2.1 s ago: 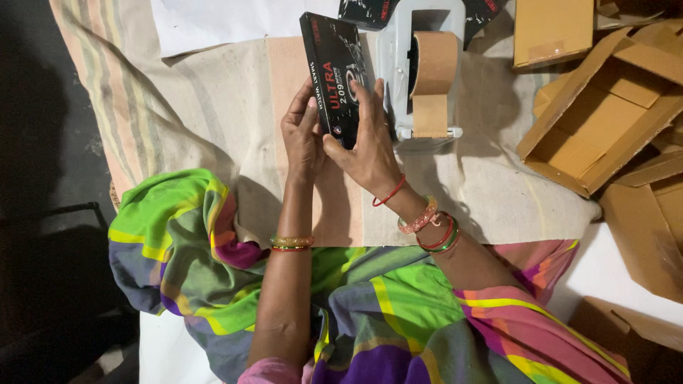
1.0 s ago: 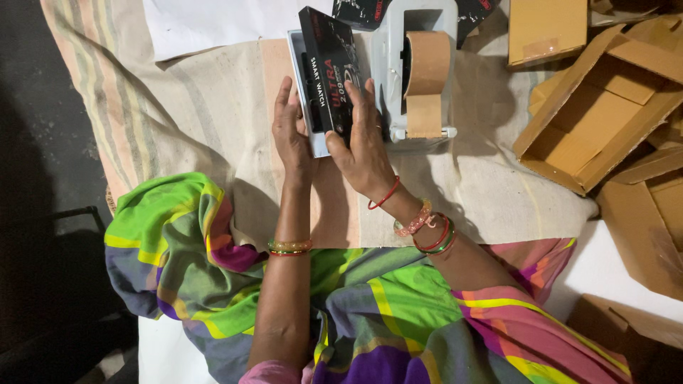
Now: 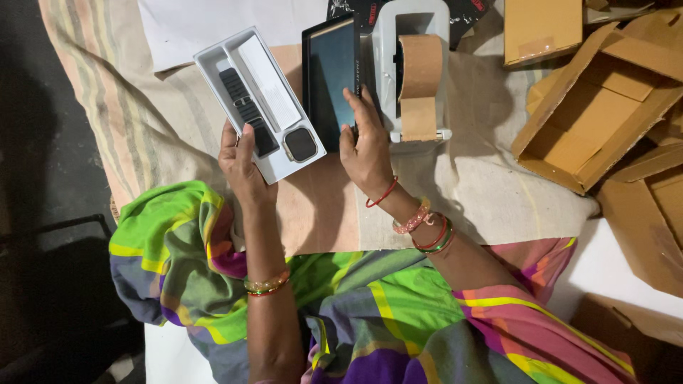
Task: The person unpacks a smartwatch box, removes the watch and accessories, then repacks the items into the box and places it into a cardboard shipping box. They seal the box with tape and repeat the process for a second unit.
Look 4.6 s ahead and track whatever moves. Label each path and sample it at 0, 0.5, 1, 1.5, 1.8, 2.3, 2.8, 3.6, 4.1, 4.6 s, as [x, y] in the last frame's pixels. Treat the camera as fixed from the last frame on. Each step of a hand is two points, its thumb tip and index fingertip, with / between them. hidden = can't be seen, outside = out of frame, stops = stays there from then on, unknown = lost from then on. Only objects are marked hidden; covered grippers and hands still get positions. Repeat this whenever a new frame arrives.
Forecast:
black smartwatch box lid: [332, 80] [330, 87] [293, 63] stops
white plastic box tray: [259, 105] [232, 100] [285, 89] [336, 78] [337, 74] [337, 67] [339, 82] [330, 92] stops
smartwatch body: [300, 144] [284, 142] [326, 125] [349, 127] [334, 130] [311, 135] [274, 141] [294, 157] [297, 161] [292, 167]
black watch strap: [248, 111] [218, 111] [267, 101] [286, 92] [296, 87] [312, 80] [270, 86] [300, 102] [315, 105] [315, 101]
white charging cable: hidden hidden hidden [338, 72] [322, 85] [300, 103] [254, 107] [281, 119] [282, 122] [280, 127]
white paper leaflet: [268, 82] [239, 76] [282, 65] [313, 55] [315, 60] [289, 85] [262, 106] [290, 117] stops
left hand: [249, 129]/[244, 107] [224, 134]/[217, 110] [270, 116]/[272, 97] [305, 90]/[292, 64] [289, 75]/[294, 32] [279, 104]/[285, 72] [231, 109]/[236, 74] [254, 120]/[271, 83] [257, 126]/[274, 90] [254, 131]/[271, 96]
right hand: [349, 124]/[347, 88] [299, 169]/[302, 112] [366, 107]/[331, 104] [377, 116]/[343, 108] [339, 128]/[349, 84] [345, 127]/[354, 83] [378, 107]/[353, 96] [333, 122]/[335, 101] [329, 130]/[330, 103] [319, 133]/[332, 109]

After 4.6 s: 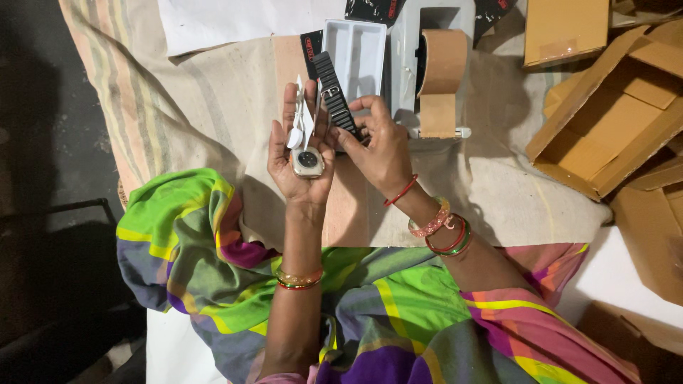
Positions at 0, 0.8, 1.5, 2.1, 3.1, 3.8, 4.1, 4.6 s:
smartwatch body: [307, 162] [298, 157] [296, 149] stops
black watch strap: [335, 96] [390, 64] [361, 77] [359, 71] [400, 73] [368, 82] [364, 75] [361, 75]
white charging cable: [298, 121] [298, 113] stops
white paper leaflet: [308, 115] [306, 118] [299, 109] stops
left hand: [272, 123]/[290, 89] [270, 114]/[299, 80] stops
right hand: [337, 129]/[352, 105] [372, 107]/[383, 81] [365, 114]/[361, 83] [355, 107]/[362, 72] [388, 82]/[393, 79] [370, 94]/[382, 86] [369, 106]/[366, 86] [365, 123]/[354, 99]

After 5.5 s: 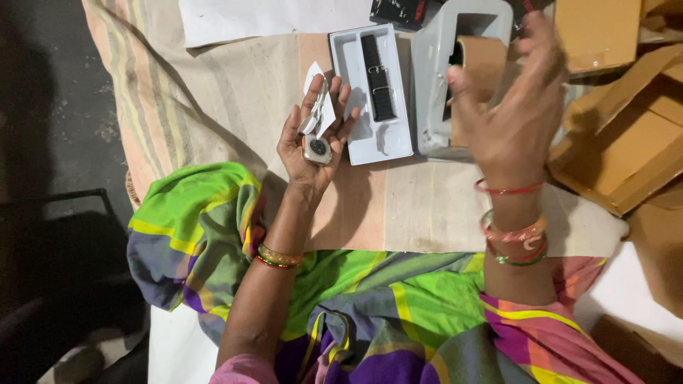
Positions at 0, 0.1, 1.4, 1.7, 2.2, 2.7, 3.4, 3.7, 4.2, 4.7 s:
white plastic box tray: [370, 95] [370, 95] [370, 95] [370, 95] [370, 95] [370, 95] [401, 100] [443, 92] [435, 94] [435, 94]
smartwatch body: [317, 149] [318, 148] [316, 152] [316, 151] [320, 152] [317, 155] [327, 160] [327, 161] [327, 163] [329, 166]
black watch strap: [378, 78] [378, 78] [378, 78] [378, 78] [378, 78] [378, 78] [413, 82] [456, 78] [449, 77] [449, 77]
white charging cable: [316, 109] [318, 108] [313, 110] [313, 110] [320, 111] [323, 114] [330, 119] [330, 120] [330, 122] [333, 126]
white paper leaflet: [323, 103] [325, 102] [319, 104] [319, 105] [325, 105] [321, 107] [336, 110] [336, 111] [336, 113] [338, 116]
grey tape dispenser with brown tape: [463, 78] [463, 78] [539, 98] [541, 79] [524, 92] [541, 93] [541, 93] [541, 93] [539, 97] [544, 79]
left hand: [293, 107]/[320, 79] [294, 107]/[321, 78] [290, 112]/[316, 82] [291, 111]/[316, 82] [295, 112]/[323, 81] [294, 113]/[322, 82] [306, 117]/[336, 89] [306, 118]/[335, 91] [305, 120]/[335, 92] [307, 124]/[338, 96]
right hand: [450, 79]/[536, 17] [448, 73]/outside [529, 75]/[568, 16] [527, 60]/[572, 3] [504, 72]/[552, 14] [442, 93]/[456, 84] [426, 106]/[432, 100] [458, 102]/[466, 94] [505, 109]/[599, 57] [507, 77]/[591, 27]

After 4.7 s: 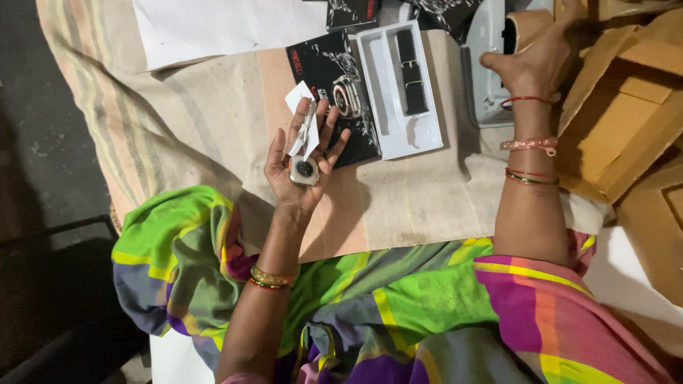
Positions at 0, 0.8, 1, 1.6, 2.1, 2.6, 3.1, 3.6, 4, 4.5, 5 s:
white plastic box tray: [399, 91] [399, 91] [399, 91] [399, 89] [416, 77] stops
smartwatch body: [304, 171] [302, 167] [301, 167] [303, 166] [322, 167] [331, 166] [326, 166] stops
black watch strap: [411, 71] [411, 71] [411, 71] [410, 70] [429, 57] stops
white charging cable: [304, 130] [305, 127] [305, 128] [305, 128] [320, 127] [332, 130] [337, 127] [333, 126] [331, 130] [378, 86] [397, 63]
white paper leaflet: [307, 121] [305, 116] [305, 117] [307, 117] [327, 113] [348, 113] [401, 58] [375, 79] [349, 102] stops
left hand: [277, 132]/[306, 100] [274, 128]/[302, 97] [273, 128]/[300, 97] [275, 127]/[304, 95] [300, 124]/[327, 94] [321, 127]/[335, 93] [304, 121]/[339, 96] [298, 121]/[337, 93] [293, 120]/[335, 93] [292, 123]/[334, 97] [286, 122]/[334, 93]
right hand: [487, 59]/outside [555, 58]/[581, 54] [560, 39]/[557, 60] [423, 101]/[434, 92] [423, 80]/[433, 71] [371, 128]/[378, 108] [425, 80]/[432, 59] [401, 103]/[403, 90] [346, 139]/[354, 115] [387, 96]/[390, 80] [400, 92]/[402, 88]

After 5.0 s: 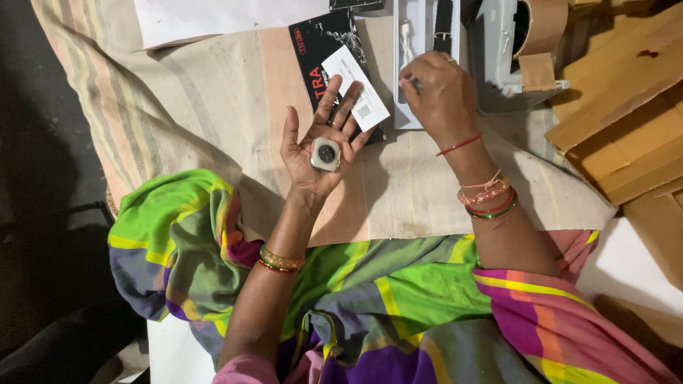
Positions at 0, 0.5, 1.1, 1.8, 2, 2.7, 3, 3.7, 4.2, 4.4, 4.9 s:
smartwatch body: [326, 154] [328, 157] [409, 64] [462, 55] [483, 57] [470, 59] [451, 89] [428, 108] [424, 111] [425, 108] [433, 106]
right hand: [406, 78]/[409, 74] [324, 183]/[310, 141] [460, 34]/[403, 37] [529, 14]/[472, 37] [542, 9]/[483, 32] [456, 66]/[457, 49] [439, 102]/[438, 81] [437, 94]/[438, 95] [395, 136]/[431, 96] [412, 123]/[430, 98] [444, 96]/[440, 81]

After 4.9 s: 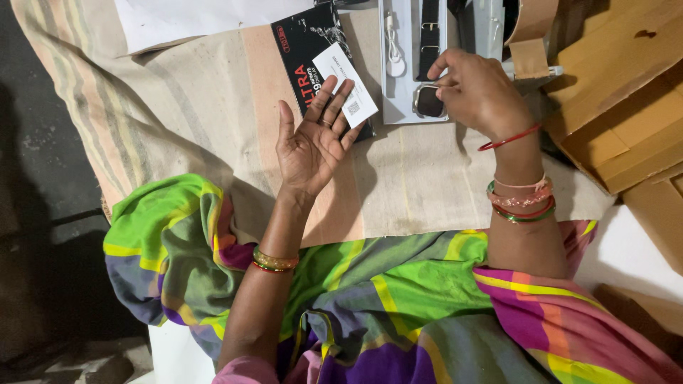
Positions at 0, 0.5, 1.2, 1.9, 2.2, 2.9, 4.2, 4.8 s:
black smartwatch box lid: [321, 73] [321, 73] [321, 73] [323, 66] [314, 63] [409, 29] [401, 45] [348, 54]
white paper leaflet: [346, 85] [346, 85] [415, 32] [413, 48] [413, 50] hidden hidden hidden
left hand: [278, 102]/[333, 79] [279, 103]/[335, 78] [283, 102]/[337, 80] [365, 108]/[283, 64] [355, 104]/[260, 60] [412, 67]/[375, 27] [375, 64]/[358, 47] [333, 72]/[313, 42]
right hand: [440, 90]/[436, 75] [436, 88]/[435, 81] [418, 53]/[428, 41] [419, 61]/[430, 56] [427, 49]/[443, 23] [412, 44]/[434, 21] [385, 108]/[419, 41] [350, 120]/[368, 60]

